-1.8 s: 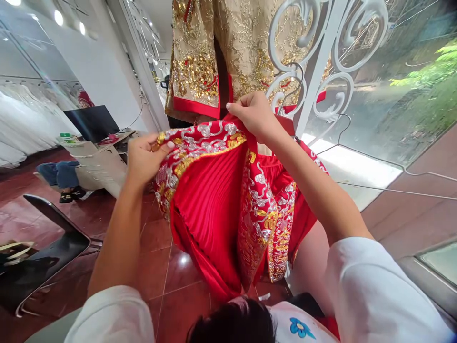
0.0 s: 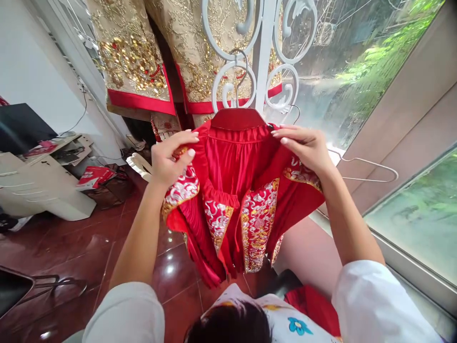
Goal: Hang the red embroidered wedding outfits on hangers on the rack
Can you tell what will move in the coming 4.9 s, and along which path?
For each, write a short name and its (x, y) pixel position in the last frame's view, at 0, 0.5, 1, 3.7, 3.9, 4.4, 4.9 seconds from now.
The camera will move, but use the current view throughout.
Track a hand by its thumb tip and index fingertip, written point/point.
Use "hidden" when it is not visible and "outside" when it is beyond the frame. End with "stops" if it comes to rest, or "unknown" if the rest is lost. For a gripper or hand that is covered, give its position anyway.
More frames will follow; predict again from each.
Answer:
red embroidered pleated skirt: (237, 195) (231, 189) (224, 190) (221, 182) stops
left hand: (195, 149)/(199, 144) (246, 220)/(253, 207) unknown
right hand: (281, 139)/(275, 140) (249, 206)/(245, 196) (276, 210)/(271, 203) unknown

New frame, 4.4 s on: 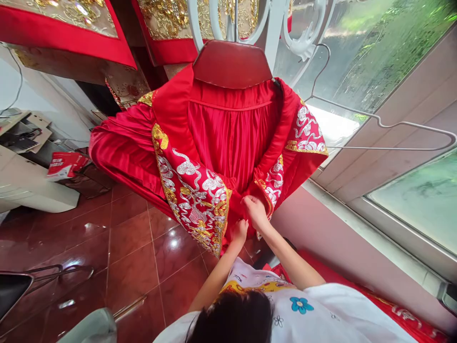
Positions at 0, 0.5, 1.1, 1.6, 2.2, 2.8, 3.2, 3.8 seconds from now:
red embroidered pleated skirt: (214, 167) (216, 166) (220, 164) (224, 166) (227, 171) (229, 175) (224, 173) (223, 166)
right hand: (244, 200)/(247, 204) (241, 191)/(244, 203) (257, 182)/(255, 182) (261, 195)/(259, 195) (274, 207)/(269, 209) (260, 238)/(265, 226) (270, 241)/(274, 227) (281, 238)/(262, 218)

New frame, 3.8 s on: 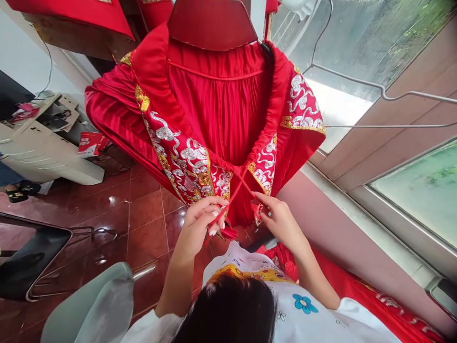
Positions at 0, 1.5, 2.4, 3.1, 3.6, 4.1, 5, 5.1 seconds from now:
red embroidered pleated skirt: (211, 138) (212, 145) (214, 147) (218, 151) (213, 152) (211, 155) (225, 161) (230, 161)
left hand: (220, 212)/(228, 203) (240, 202)/(238, 211) (251, 202)/(261, 198) unknown
right hand: (264, 212)/(249, 193) (240, 202)/(242, 192) (253, 200)/(255, 194) (416, 83)/(401, 95) (353, 127)/(351, 132) (350, 131)/(364, 76) (283, 25)/(287, 10) (278, 29)/(278, 24)

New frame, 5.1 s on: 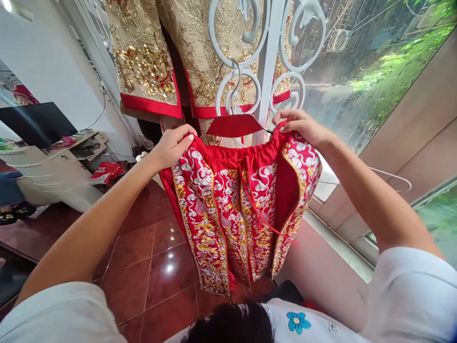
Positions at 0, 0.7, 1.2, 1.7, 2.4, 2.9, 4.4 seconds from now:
red embroidered pleated skirt: (239, 205) (233, 206) (227, 206) (225, 211) (224, 204) stops
left hand: (193, 138)/(195, 138) (231, 171)/(229, 176) (223, 172)/(221, 179) (210, 151)/(208, 149) (197, 130)/(200, 133) (235, 142)/(233, 144) (217, 160)/(213, 159)
right hand: (275, 130)/(275, 127) (262, 143)/(259, 133) (241, 169)/(246, 172) (269, 152)/(285, 160) (259, 159)/(255, 159) (236, 143)/(227, 142) (263, 175)/(279, 174)

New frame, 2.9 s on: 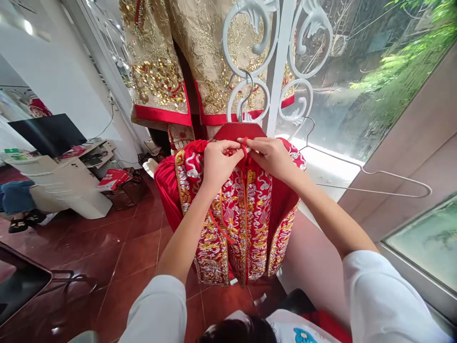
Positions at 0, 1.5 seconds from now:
left hand: (246, 149)/(244, 150) (230, 167)/(226, 166)
right hand: (248, 149)/(238, 149) (277, 181)/(292, 179)

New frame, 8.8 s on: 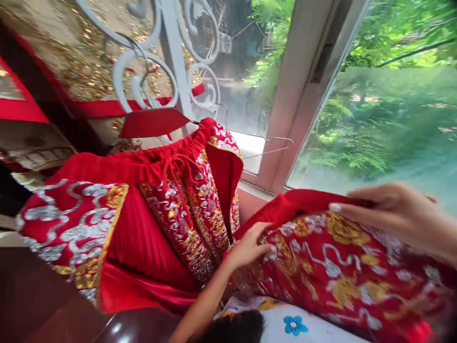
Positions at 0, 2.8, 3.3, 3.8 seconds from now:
red embroidered jacket: (336, 262) outside (136, 271) (144, 255)

